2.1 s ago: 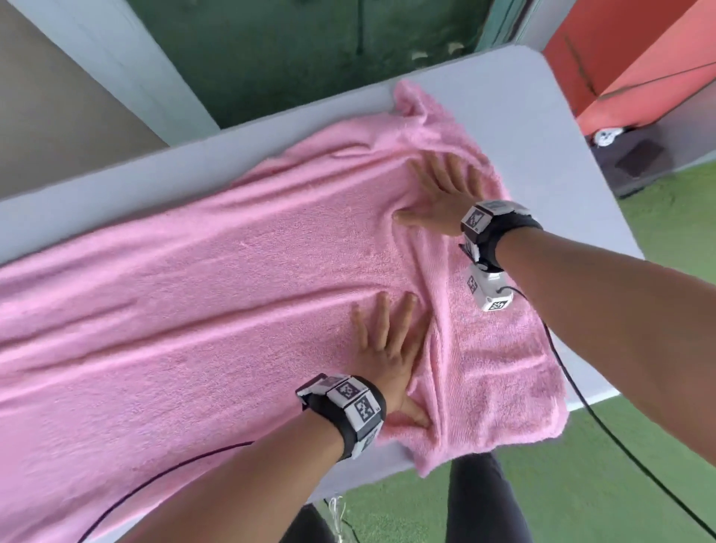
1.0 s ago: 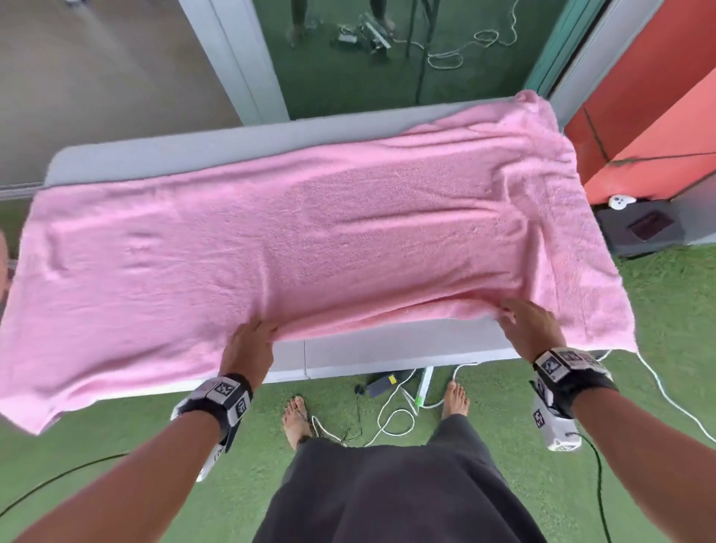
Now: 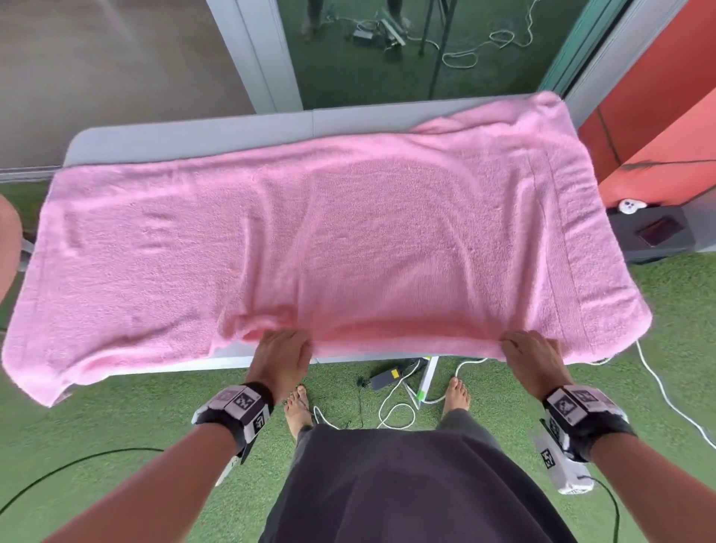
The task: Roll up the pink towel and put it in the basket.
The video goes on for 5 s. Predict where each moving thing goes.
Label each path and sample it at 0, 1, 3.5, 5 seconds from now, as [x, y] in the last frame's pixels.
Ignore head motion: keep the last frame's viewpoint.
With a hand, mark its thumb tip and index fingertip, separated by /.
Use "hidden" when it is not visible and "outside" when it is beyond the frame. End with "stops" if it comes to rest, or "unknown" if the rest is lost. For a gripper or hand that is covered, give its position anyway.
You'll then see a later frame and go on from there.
pink towel: [324, 246] [191, 257] [139, 201] [145, 219]
left hand: [307, 338]/[309, 357] [74, 374]/[90, 366] unknown
right hand: [510, 337]/[506, 363] [186, 356]/[185, 346] unknown

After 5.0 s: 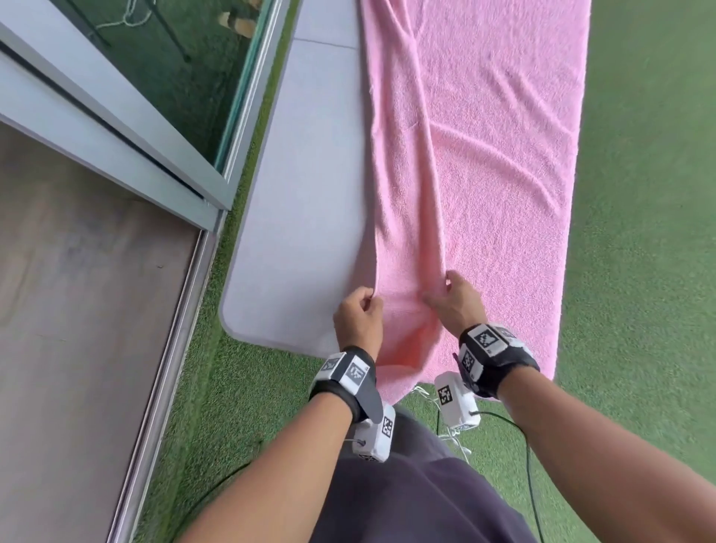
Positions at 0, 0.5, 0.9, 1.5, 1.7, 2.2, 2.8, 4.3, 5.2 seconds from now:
pink towel: [475, 146] [421, 128] [372, 128] [395, 63] [418, 89] [415, 93] [412, 124] stops
left hand: [377, 297]/[381, 303] [233, 280]/[239, 281] [183, 303]/[191, 300] [228, 142]/[239, 152] [262, 90]/[266, 95] [247, 74]/[252, 79] [231, 104]/[225, 105] unknown
right hand: [426, 294]/[435, 290] [294, 213]/[258, 203] [224, 216]/[220, 222] [273, 74]/[260, 80] [305, 29]/[284, 25] [296, 25]/[296, 16] [277, 9]/outside unknown

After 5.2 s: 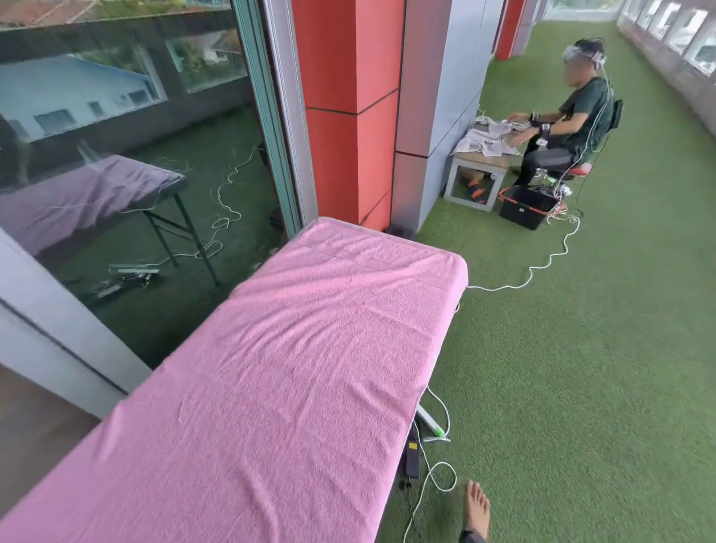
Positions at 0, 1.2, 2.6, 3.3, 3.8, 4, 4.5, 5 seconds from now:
pink towel: [285, 397] [285, 397] [285, 397] [305, 380] [311, 377] [311, 374] [308, 379] [308, 380]

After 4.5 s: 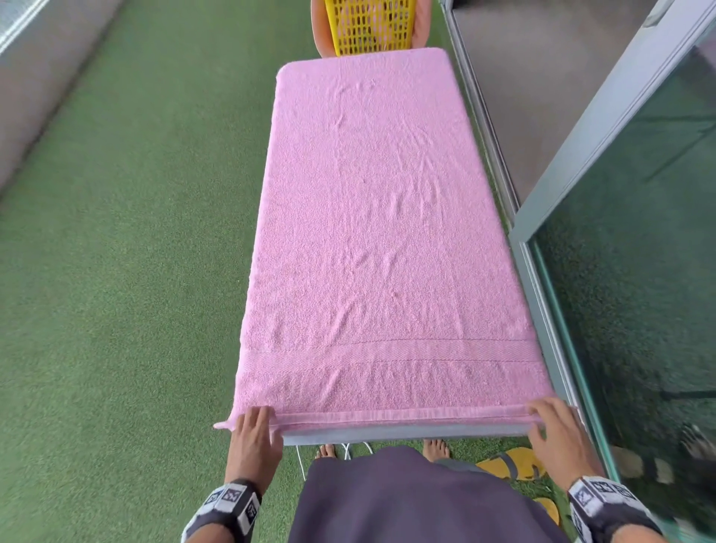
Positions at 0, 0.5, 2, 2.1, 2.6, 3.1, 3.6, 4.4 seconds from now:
pink towel: [380, 235] [380, 235] [378, 227] [379, 227] [377, 224] stops
left hand: [278, 446]/[277, 426] [264, 434]/[272, 429] [257, 415]/[259, 398] [264, 408]/[268, 404] [269, 417]/[278, 411] [259, 427]/[277, 395] [268, 390]/[273, 375] [275, 379]/[276, 392]
right hand: [534, 435]/[525, 419] [544, 417]/[532, 408] [538, 397]/[533, 391] [526, 402]/[522, 401] [527, 402]/[517, 391] [521, 411]/[514, 398] [524, 378]/[518, 372] [517, 378]/[516, 386]

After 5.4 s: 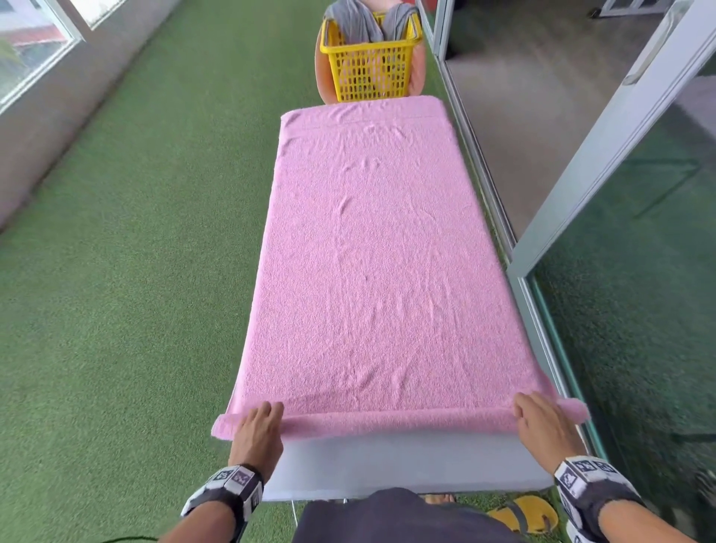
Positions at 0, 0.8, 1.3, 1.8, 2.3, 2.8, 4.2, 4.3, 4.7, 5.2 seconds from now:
pink towel: [378, 263] [379, 272] [383, 287] [383, 280] [383, 276] [382, 282] [385, 300] [384, 308] stops
left hand: [258, 455]/[277, 430] [266, 479]/[281, 456] [269, 511]/[282, 480] [269, 455]/[283, 453] [266, 460]/[284, 444] [274, 447]/[282, 458] [286, 511]/[283, 458] [284, 488]/[285, 463] [288, 499]/[292, 460] [285, 495]/[288, 460]
right hand: [527, 431]/[520, 426] [530, 471]/[511, 443] [537, 488]/[522, 463] [534, 452]/[521, 430] [529, 459]/[515, 429] [521, 444]/[512, 436] [515, 494]/[509, 459] [511, 473]/[510, 458] [516, 489]/[507, 454] [511, 459]/[502, 431]

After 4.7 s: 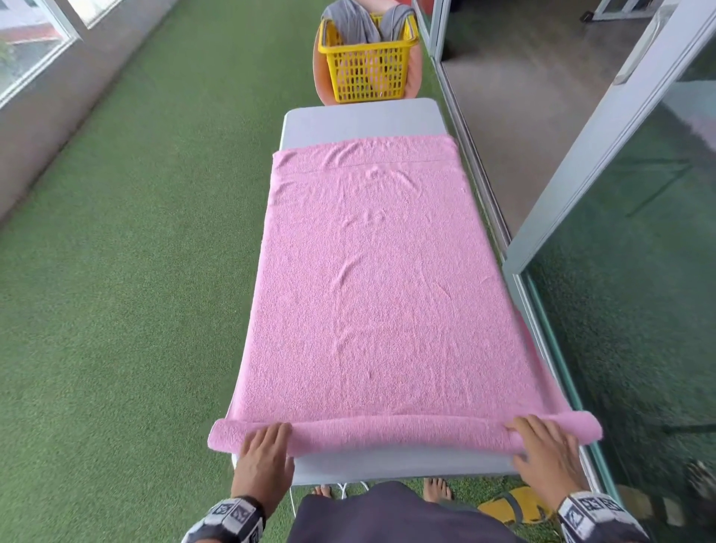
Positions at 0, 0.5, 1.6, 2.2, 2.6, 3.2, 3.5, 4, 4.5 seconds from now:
pink towel: [384, 299] [383, 303] [382, 295] [379, 298] [381, 308] [383, 310] [384, 329] [384, 342] [383, 338]
left hand: [289, 484]/[293, 446] [286, 480]/[289, 447] [283, 396]/[289, 381] [287, 394]/[287, 375] [282, 400]/[283, 383] [292, 392]/[284, 371] [287, 457]/[286, 419] [285, 450]/[285, 432] [296, 426]/[291, 410]
right hand: [510, 472]/[501, 438] [505, 443]/[496, 417] [495, 382]/[488, 364] [488, 379]/[483, 360] [491, 392]/[481, 376] [489, 383]/[482, 363] [496, 442]/[488, 405] [498, 436]/[488, 407] [483, 433]/[477, 408]

